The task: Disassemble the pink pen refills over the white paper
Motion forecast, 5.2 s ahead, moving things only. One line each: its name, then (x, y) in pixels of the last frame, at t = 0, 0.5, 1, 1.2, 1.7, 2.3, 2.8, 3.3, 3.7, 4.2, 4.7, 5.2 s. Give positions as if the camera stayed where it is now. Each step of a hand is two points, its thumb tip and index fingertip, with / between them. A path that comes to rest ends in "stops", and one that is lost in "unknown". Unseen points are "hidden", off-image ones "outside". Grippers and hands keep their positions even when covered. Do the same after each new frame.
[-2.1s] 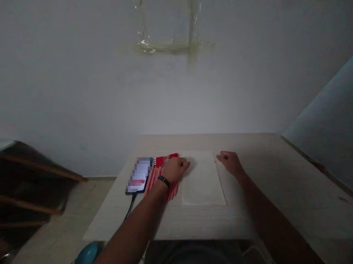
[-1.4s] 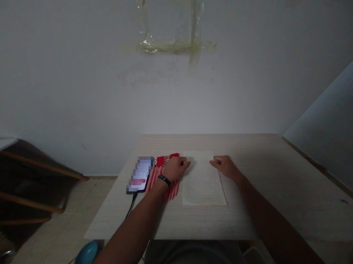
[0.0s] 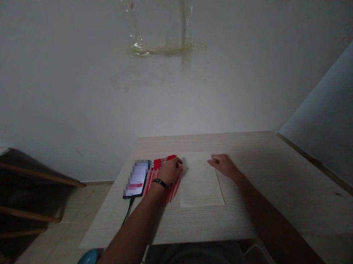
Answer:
pink pen barrel: (175, 187) (189, 174) (193, 160) (193, 160) (193, 165) (193, 166) (195, 167) (193, 164) stops
left hand: (181, 168)/(182, 165) (183, 160)/(184, 159) (186, 163)/(183, 162) (186, 164)/(184, 163) (190, 168)/(192, 164) (191, 167)/(191, 169) (192, 170)/(190, 176) (190, 165)/(190, 167) (190, 167)/(190, 169) stops
right hand: (209, 161)/(219, 165) (207, 162)/(216, 167) (207, 161)/(206, 164) (207, 160)/(207, 163) (206, 162)/(210, 169) (205, 162)/(209, 170) (206, 163)/(210, 170) (206, 163)/(207, 167) (205, 164)/(207, 167) (202, 167)/(204, 170) (205, 163)/(206, 170) (204, 165)/(205, 166)

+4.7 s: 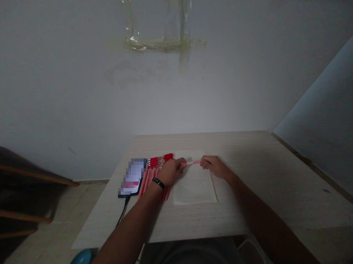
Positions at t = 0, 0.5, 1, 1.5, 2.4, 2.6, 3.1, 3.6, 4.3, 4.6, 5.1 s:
pink pen barrel: (189, 164) (189, 164) (189, 163) (189, 164) (189, 166) (189, 165) (188, 165) (185, 162) (185, 162) (185, 164) (186, 176)
left hand: (187, 165)/(186, 168) (186, 165)/(185, 168) (187, 164)/(186, 166) (187, 164)/(187, 166) (189, 167)/(190, 165) (189, 166)/(190, 165) (186, 164)/(188, 165) (184, 164)/(184, 163) (186, 167)/(186, 162) (186, 168)/(188, 159) (187, 171)/(187, 166)
right hand: (202, 162)/(203, 168) (200, 164)/(201, 164) (200, 167)/(199, 162) (200, 165)/(201, 164) (198, 169)/(196, 166) (198, 168)/(196, 166) (199, 169)/(195, 166) (203, 166)/(199, 163) stops

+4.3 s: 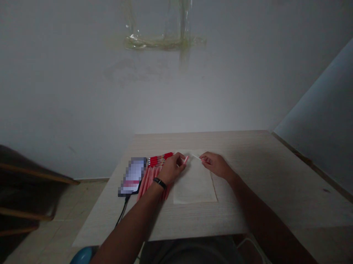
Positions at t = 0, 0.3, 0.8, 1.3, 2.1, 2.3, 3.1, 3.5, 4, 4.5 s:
pink pen barrel: (185, 161) (185, 163) (186, 175) stops
pink pen grip section: (204, 161) (204, 161) (204, 162) (201, 168) (203, 162) (205, 159) (201, 165) stops
thin white pen refill: (196, 157) (197, 157) (195, 159) (191, 167) (194, 165) stops
left hand: (185, 166)/(185, 161) (185, 167)/(187, 158) (187, 170)/(187, 165) (188, 169)/(191, 166) (188, 169)/(189, 169) (188, 169)/(189, 169) stops
right hand: (203, 163)/(201, 160) (203, 163)/(200, 161) (202, 165)/(199, 162) (199, 169)/(195, 168) (201, 163)/(199, 163) (204, 161)/(202, 160) (198, 166)/(197, 165) (203, 162)/(200, 159) (201, 164)/(202, 165) (202, 170)/(204, 170)

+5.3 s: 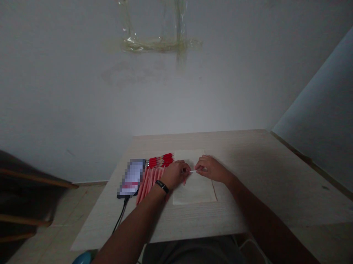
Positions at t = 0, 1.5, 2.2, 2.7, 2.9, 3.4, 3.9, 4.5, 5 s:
pink pen barrel: (185, 180) (182, 165) (188, 165) (186, 163) (185, 162) (184, 161) (185, 161) (185, 166) (186, 167)
left hand: (187, 173)/(189, 173) (183, 169)/(185, 163) (185, 170)/(191, 164) (187, 164)/(190, 159) (188, 163)/(189, 159) (188, 162)/(187, 156) (188, 163)/(186, 161) (184, 170)/(186, 163) (187, 169)/(187, 166)
right hand: (197, 171)/(197, 171) (202, 165)/(202, 167) (197, 166)/(195, 161) (196, 164)/(196, 163) (195, 163)/(196, 164) (192, 164)/(192, 166) (194, 166)/(193, 165) (199, 169)/(195, 163) (198, 169)/(195, 164)

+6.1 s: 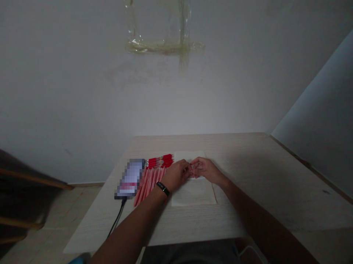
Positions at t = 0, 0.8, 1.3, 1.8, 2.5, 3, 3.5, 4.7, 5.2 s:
left hand: (192, 173)/(192, 174) (191, 174)/(192, 175) (188, 167)/(187, 167) (188, 168)/(187, 168) (187, 167)/(186, 165) (176, 157)/(177, 157) (176, 155)/(174, 161) (185, 164)/(186, 163) (189, 167)/(188, 165)
right hand: (192, 172)/(192, 165) (198, 163)/(201, 162) (193, 170)/(194, 168) (192, 173)/(192, 173) (203, 160)/(204, 163) (211, 155)/(210, 156) (210, 156)/(209, 158) (202, 163)/(200, 165) (202, 162)/(201, 164)

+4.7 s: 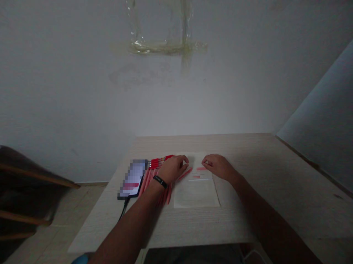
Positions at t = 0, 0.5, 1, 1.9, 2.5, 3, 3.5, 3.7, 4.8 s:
small pink pen cap: (196, 177) (196, 177) (196, 177) (193, 172) (195, 168) (194, 165) (196, 166) (196, 167) hidden
left hand: (187, 165)/(188, 164) (191, 168)/(190, 166) (191, 172)/(193, 171) (191, 173)/(192, 175) (192, 167)/(193, 168) (192, 167)/(192, 167) (194, 168)/(194, 169) (193, 168)/(195, 168) (191, 169)/(188, 167)
right hand: (205, 164)/(203, 166) (205, 163)/(204, 165) (201, 174)/(200, 174) (205, 165)/(206, 166) (203, 165)/(201, 164) (202, 166)/(202, 166) (198, 169)/(198, 168) (197, 169)/(197, 167) (201, 165)/(201, 165)

